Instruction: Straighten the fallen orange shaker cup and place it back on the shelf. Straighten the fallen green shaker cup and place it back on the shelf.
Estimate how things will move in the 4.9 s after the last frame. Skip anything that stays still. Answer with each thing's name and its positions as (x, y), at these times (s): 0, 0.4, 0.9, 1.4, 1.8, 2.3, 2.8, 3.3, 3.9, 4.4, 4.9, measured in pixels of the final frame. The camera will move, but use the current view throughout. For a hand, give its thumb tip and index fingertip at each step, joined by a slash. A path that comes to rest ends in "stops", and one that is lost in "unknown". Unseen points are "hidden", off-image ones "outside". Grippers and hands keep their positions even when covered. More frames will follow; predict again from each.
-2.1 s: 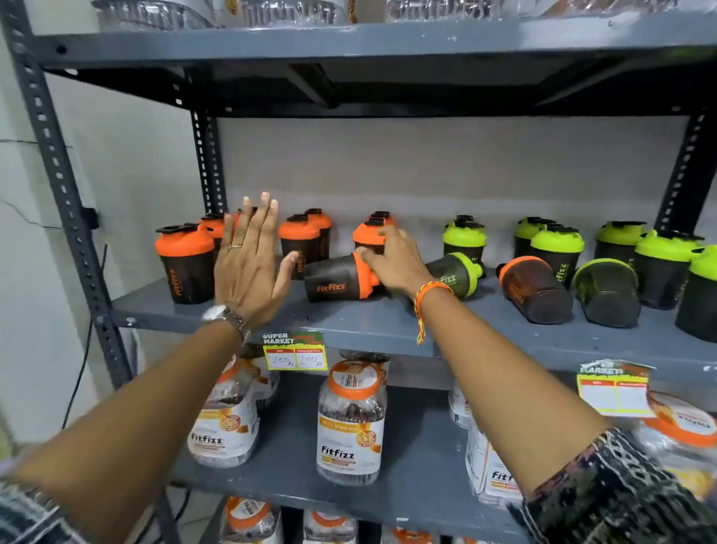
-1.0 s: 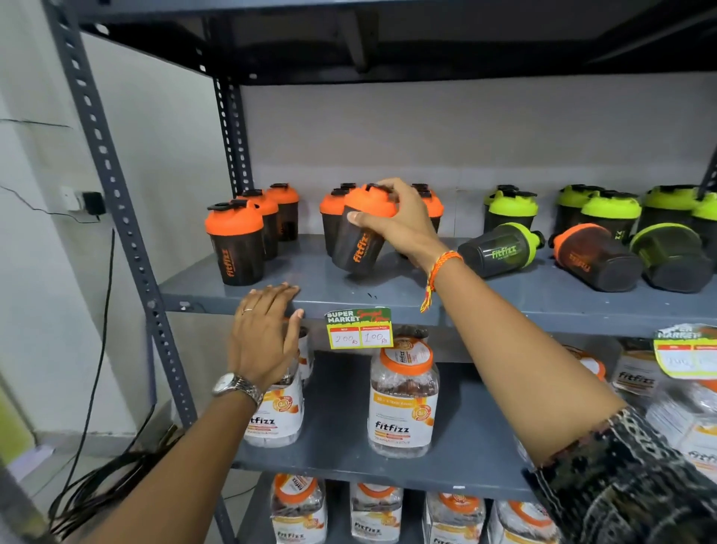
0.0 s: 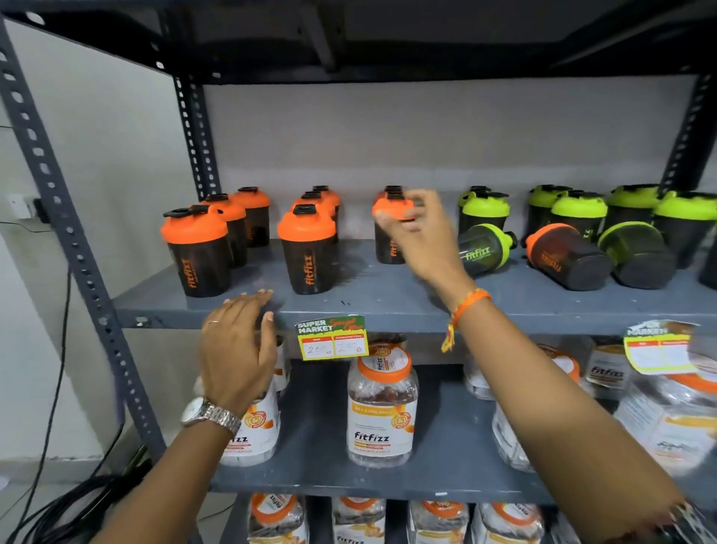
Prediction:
green-lidded shaker cup: (476, 251) (470, 255) (463, 254) (499, 243) (509, 244) stops
orange-lidded shaker cup: (567, 256) (567, 256) (567, 256) (567, 256) (567, 256) (567, 256) (562, 252) (606, 230) (500, 192) (412, 241) (408, 249)
left hand: (265, 317)/(267, 297) (422, 327)/(411, 292) (443, 337)/(424, 304) (446, 327)/(425, 304) (442, 325)/(425, 303) (443, 326)/(425, 304) (447, 328)/(427, 305) (450, 331)/(429, 304) stops
right hand: (378, 216)/(404, 200) (496, 226)/(526, 246) (487, 221)/(496, 242) (508, 210)/(524, 210) (510, 230)/(524, 203) (529, 222)/(554, 192) (558, 246)/(591, 246) (619, 215)/(613, 235) (488, 232)/(500, 198) (418, 274)/(415, 240) (422, 285)/(413, 251)

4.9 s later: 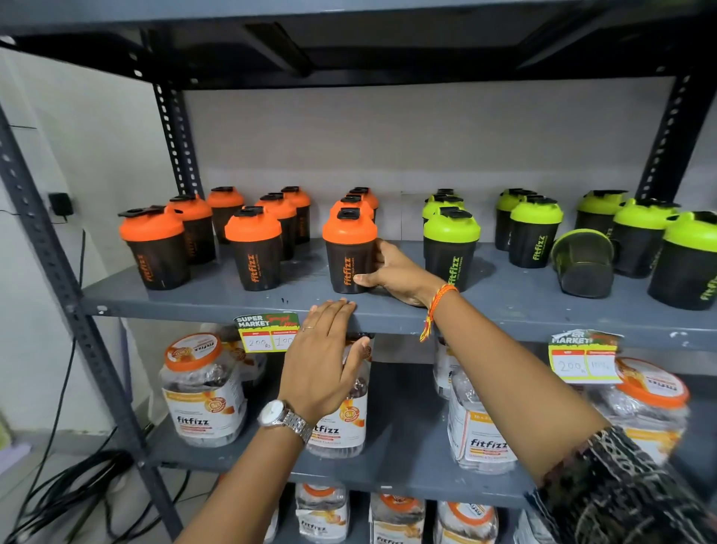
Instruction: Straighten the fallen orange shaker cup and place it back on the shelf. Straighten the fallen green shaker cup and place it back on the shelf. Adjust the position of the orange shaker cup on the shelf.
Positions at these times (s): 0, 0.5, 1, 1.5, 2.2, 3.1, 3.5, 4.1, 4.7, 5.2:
green-lidded shaker cup: (450, 248) (450, 248) (450, 248) (450, 248) (450, 251) (471, 255) (466, 256) (464, 254) (461, 254) (468, 254)
green-lidded shaker cup: (584, 262) (584, 262) (592, 263) (588, 248) (569, 257) stops
left hand: (363, 335)/(352, 304) (412, 337)/(397, 310) (451, 336)/(435, 308) (451, 336)/(438, 308) (450, 288)/(416, 250) (469, 292)/(453, 255) (460, 292)/(451, 258) (458, 292)/(449, 258) (456, 302)/(442, 260) (406, 308)/(403, 265)
right hand: (358, 286)/(357, 253) (564, 238)/(577, 241) (567, 248)/(601, 265) (588, 265)/(575, 258) (573, 299)/(560, 257) (581, 295)/(570, 265) (581, 295)/(572, 264) (582, 297)/(570, 267) (585, 305)/(577, 272) (575, 302)/(604, 267)

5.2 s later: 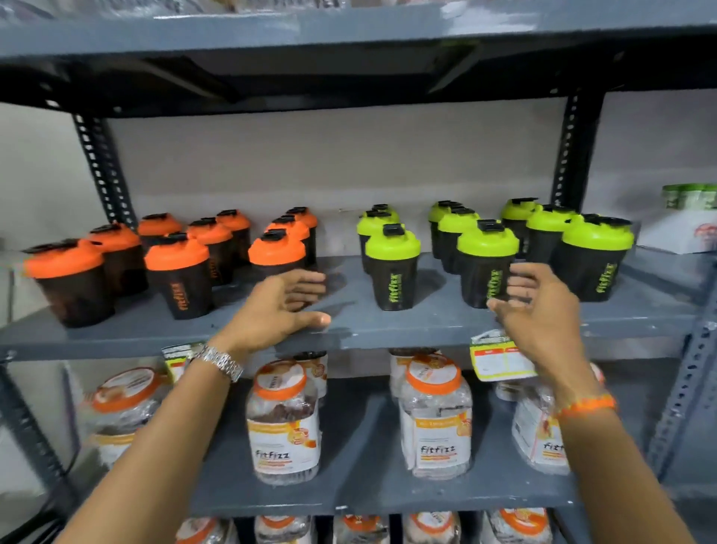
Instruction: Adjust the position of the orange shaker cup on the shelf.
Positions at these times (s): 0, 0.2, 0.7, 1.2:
left hand: (329, 325)/(326, 282) (211, 310)/(196, 305) (178, 317)/(170, 270) (177, 316)/(175, 279)
right hand: (486, 304)/(508, 270) (354, 327)/(361, 292) (283, 314)/(296, 276) (269, 314)/(288, 277)

